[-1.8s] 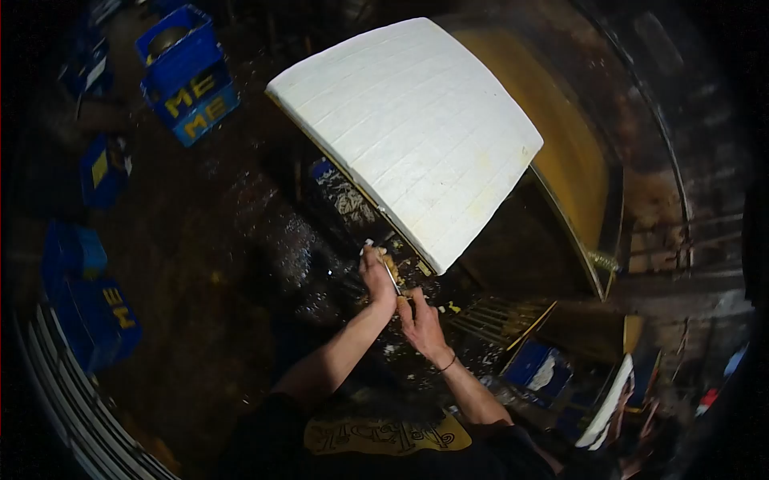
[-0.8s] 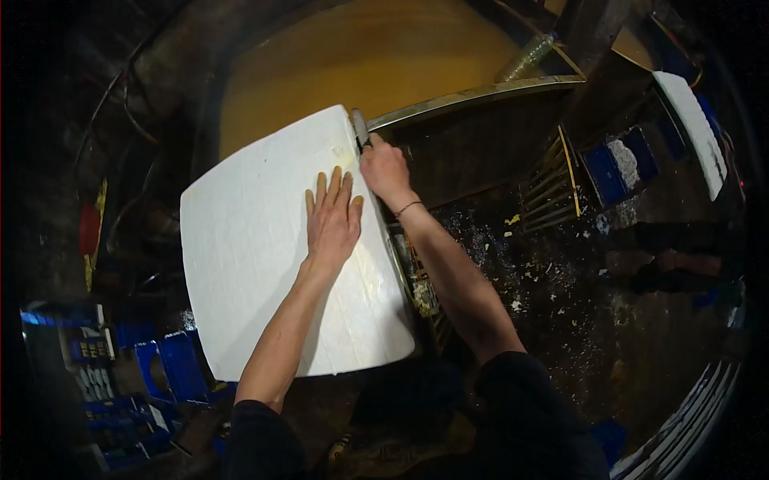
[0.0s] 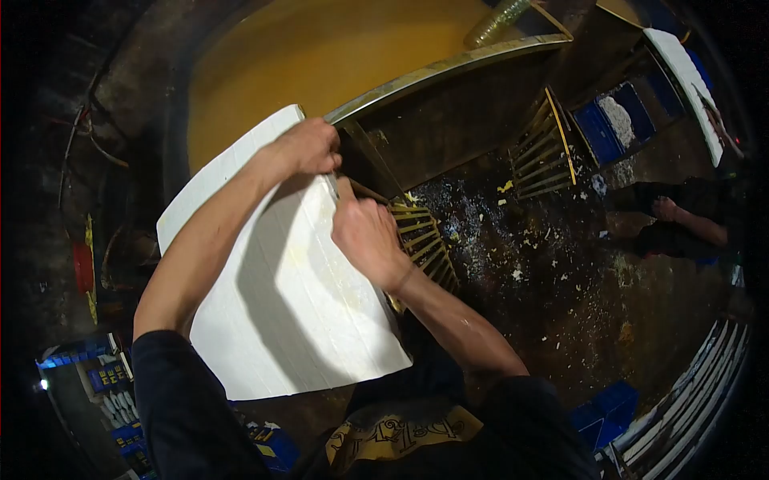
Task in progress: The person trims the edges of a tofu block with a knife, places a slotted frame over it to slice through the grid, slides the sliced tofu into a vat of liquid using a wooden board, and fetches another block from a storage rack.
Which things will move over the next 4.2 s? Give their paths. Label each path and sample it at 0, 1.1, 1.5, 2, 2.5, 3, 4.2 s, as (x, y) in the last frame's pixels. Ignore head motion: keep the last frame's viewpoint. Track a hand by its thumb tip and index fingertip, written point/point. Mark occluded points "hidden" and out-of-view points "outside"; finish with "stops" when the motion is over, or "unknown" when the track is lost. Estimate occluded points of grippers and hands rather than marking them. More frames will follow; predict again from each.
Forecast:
knife with black handle: (335, 186) (308, 442) (249, 421) (152, 290) (152, 250) (185, 333) (431, 338)
yellow slotted cutting frame: (418, 244) (418, 244) (418, 244) hidden hidden hidden (438, 300)
tofu edge trimming: (329, 174) (247, 432) hidden hidden hidden hidden hidden
tofu edge trimming: hidden hidden hidden hidden (167, 232) (178, 300) hidden
left hand: (334, 155)/(325, 151) (239, 419)/(251, 420) (279, 361)/(289, 353) (168, 277)/(174, 264) (164, 236)/(164, 218) (174, 297)/(177, 294) (208, 390)/(213, 371)
right hand: (347, 209)/(348, 192) (330, 464)/(323, 450) (264, 441)/(257, 426) (157, 299)/(160, 294) (154, 258)/(155, 254) (189, 345)/(187, 340) (422, 349)/(435, 343)

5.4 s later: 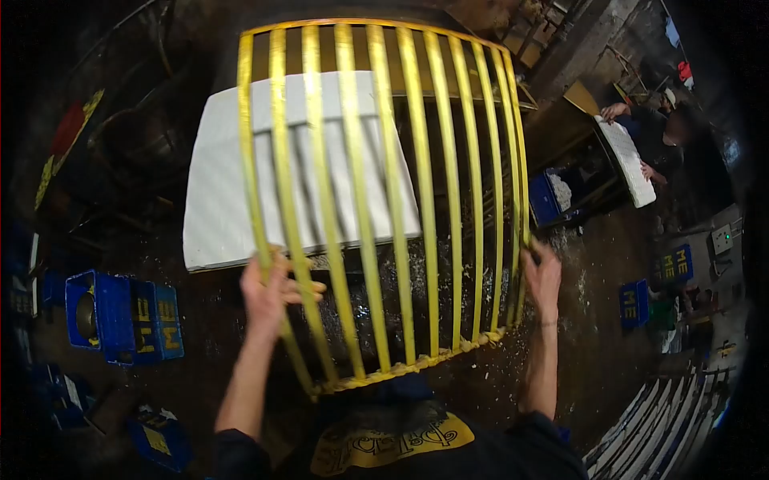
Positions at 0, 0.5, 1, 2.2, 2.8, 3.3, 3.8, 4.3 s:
knife with black handle: hidden (447, 206) (434, 201) (442, 203) (368, 259) (383, 126) (363, 57) (390, 123)
yellow slotted cutting frame: (387, 192) (307, 172) (309, 162) (283, 165) (257, 155) (286, 146) stops
left hand: (277, 251)/(281, 243) (205, 180)/(205, 176) (205, 176)/(200, 168) (199, 271)/(204, 270) (271, 264)/(251, 230) (326, 170)/(315, 146) (300, 183)/(294, 148) (300, 178)/(293, 145)
right hand: (527, 244)/(532, 237) (423, 225)/(428, 213) (415, 217)/(419, 207) (414, 220)/(416, 209) (375, 269)/(350, 248) (380, 121)/(379, 119) (356, 61)/(364, 59) (376, 122)/(382, 122)

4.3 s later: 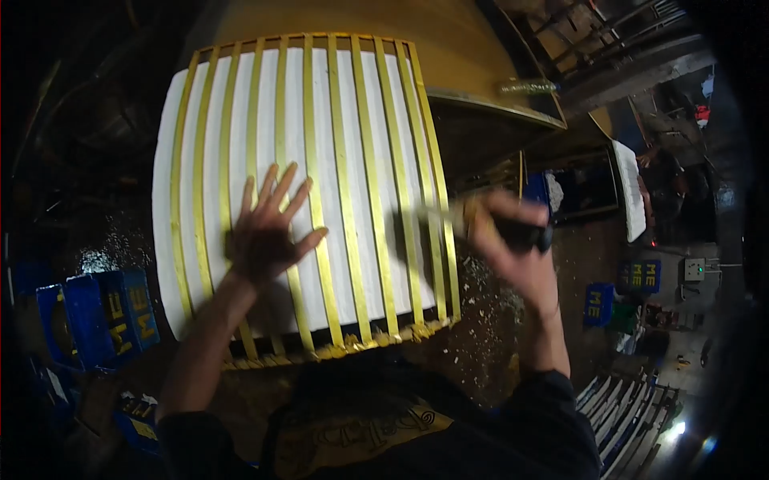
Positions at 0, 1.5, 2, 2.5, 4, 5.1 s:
knife with black handle: (483, 224) (354, 106) (362, 328) (314, 26) (210, 125) (210, 149)
yellow slotted cutting frame: (309, 186) (280, 170) (269, 181) (262, 173) (233, 174) (208, 170)
left hand: (318, 229)/(307, 178) (316, 225)/(302, 180) (302, 210)/(295, 175) (181, 192)/(172, 159) stops
right hand: (465, 216)/(469, 212) (327, 105)/(340, 102) (349, 331)/(357, 323) (292, 20)/(308, 25) (190, 121)/(203, 119) (199, 163)/(206, 160)

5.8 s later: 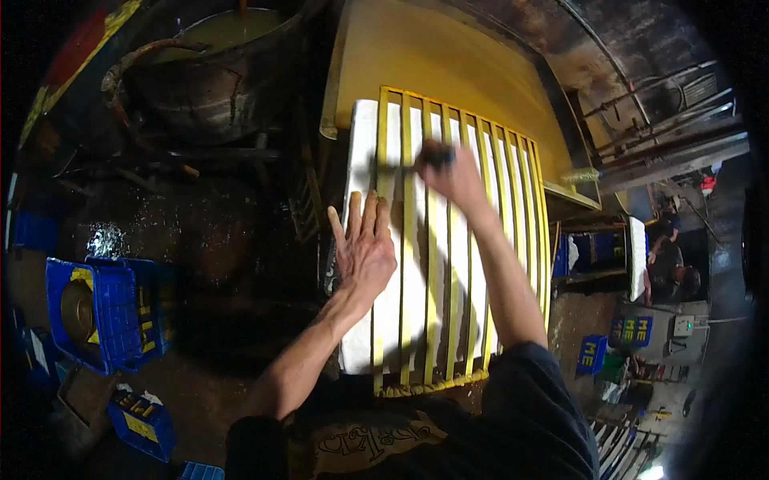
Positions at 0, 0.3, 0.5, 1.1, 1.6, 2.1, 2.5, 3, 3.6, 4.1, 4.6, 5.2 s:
knife with black handle: (430, 160) (466, 328) (411, 88) (398, 379) (539, 323) (568, 294) (563, 201) (525, 132) (523, 131) (521, 132) (524, 127) (549, 117)
yellow slotted cutting frame: (457, 234) (461, 239) (459, 232) (464, 247) (453, 248) (434, 231) (424, 233) (425, 213) (413, 207) (419, 208) (418, 211) (424, 207)
left hand: (383, 233)/(380, 199) (383, 231)/(380, 198) (384, 233)/(378, 198) (374, 377)/(318, 323) (382, 395)/(375, 375) (443, 418)/(423, 402) (447, 352)/(435, 348) (514, 295)/(502, 302) (508, 289)/(498, 295) (531, 296)/(526, 310) (540, 303)/(531, 306) (552, 306)/(545, 316)
right hand: (418, 172)/(425, 163) (437, 321)/(447, 320) (394, 91)/(404, 88) (385, 376)/(394, 369) (539, 328)/(547, 319) (565, 296)/(564, 290) (559, 211)/(554, 204) (523, 139)/(518, 133) (523, 137)/(519, 134) (521, 139)/(510, 131) (522, 138)/(519, 138) (543, 103)/(533, 106)

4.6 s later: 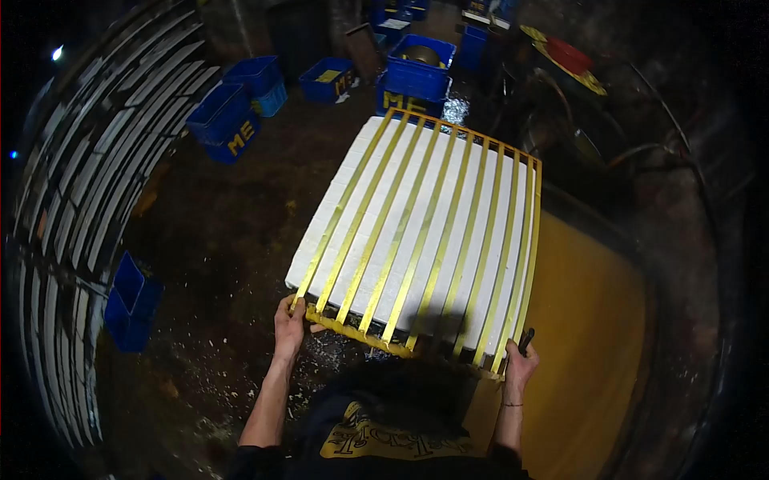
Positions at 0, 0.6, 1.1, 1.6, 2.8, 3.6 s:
knife with black handle: (526, 341) (549, 371) (488, 388) (543, 153) (518, 279) (490, 297)
left hand: (300, 295)/(301, 293) (290, 294)/(282, 286) (451, 361)/(452, 356) (454, 249)/(456, 210) stops
right hand: (511, 338)/(511, 338) (565, 343)/(557, 337) (489, 382)/(484, 368) (537, 150)/(539, 150) (501, 276)/(506, 279) (486, 275)/(485, 283)

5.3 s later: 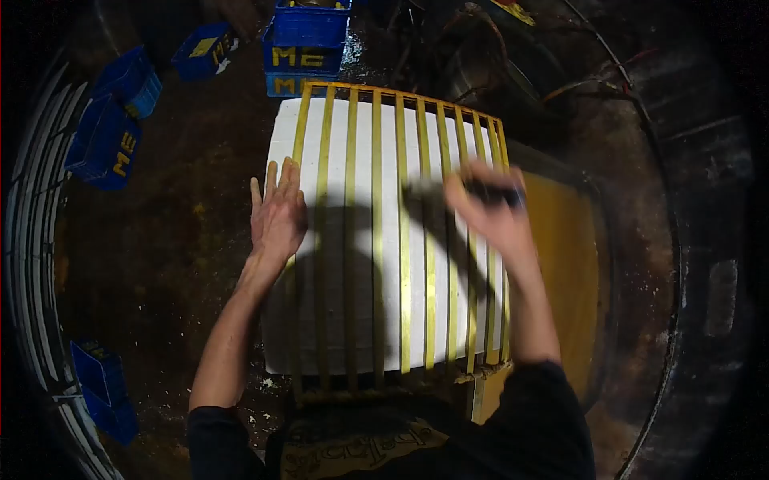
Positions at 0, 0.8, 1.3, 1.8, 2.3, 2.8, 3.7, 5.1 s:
knife with black handle: (475, 192) (393, 115) (397, 379) (355, 108) (335, 106) (321, 388) (273, 335) hidden
yellow slotted cutting frame: (399, 234) (394, 232) (392, 236) (377, 228) (374, 227) (377, 234) (346, 284) (391, 258)
left hand: (298, 193)/(292, 160) (296, 191)/(293, 163) (296, 192)/(292, 164) (298, 195)/(291, 163) (295, 194)/(288, 163) (297, 196)/(290, 166) (298, 339)/(242, 279) (354, 101)/(357, 72)
right hand: (441, 190)/(448, 191) (375, 121)/(384, 120) (385, 376)/(383, 364) (334, 118)/(346, 116) (303, 115)/(315, 112) (312, 383)/(314, 371) (259, 331)/(269, 328) (318, 377)/(333, 378)

